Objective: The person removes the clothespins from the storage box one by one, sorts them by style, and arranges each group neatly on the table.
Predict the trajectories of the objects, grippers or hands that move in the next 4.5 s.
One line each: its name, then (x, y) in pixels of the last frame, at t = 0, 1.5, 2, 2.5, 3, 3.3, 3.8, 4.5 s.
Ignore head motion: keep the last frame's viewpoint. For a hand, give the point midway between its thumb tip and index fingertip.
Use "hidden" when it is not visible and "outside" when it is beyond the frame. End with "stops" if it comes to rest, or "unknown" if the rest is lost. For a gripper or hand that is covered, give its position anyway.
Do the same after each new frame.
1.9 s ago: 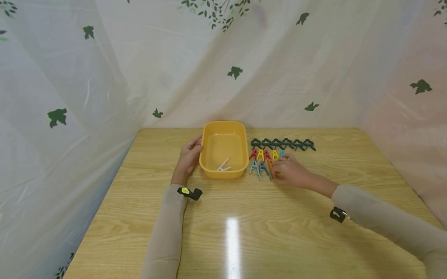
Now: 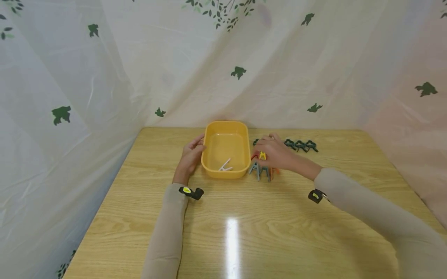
white clothespin: (225, 167) (225, 167) (225, 167) (225, 167) (225, 167) (223, 166) (222, 162) (222, 157)
right hand: (254, 158) (230, 159) (230, 160) (232, 161) (233, 160) (233, 160) (234, 156) (235, 151)

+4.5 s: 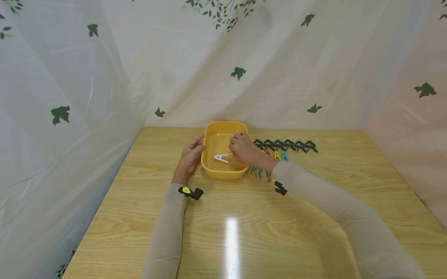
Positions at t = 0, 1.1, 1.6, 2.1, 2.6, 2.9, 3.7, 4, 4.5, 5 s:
white clothespin: (222, 157) (241, 153) (262, 150) (278, 154) (284, 160) (287, 163) (288, 170) (287, 170) stops
right hand: (235, 151) (256, 148) (277, 148) (294, 152) (299, 160) (302, 164) (303, 172) (301, 175) (299, 178) (295, 179)

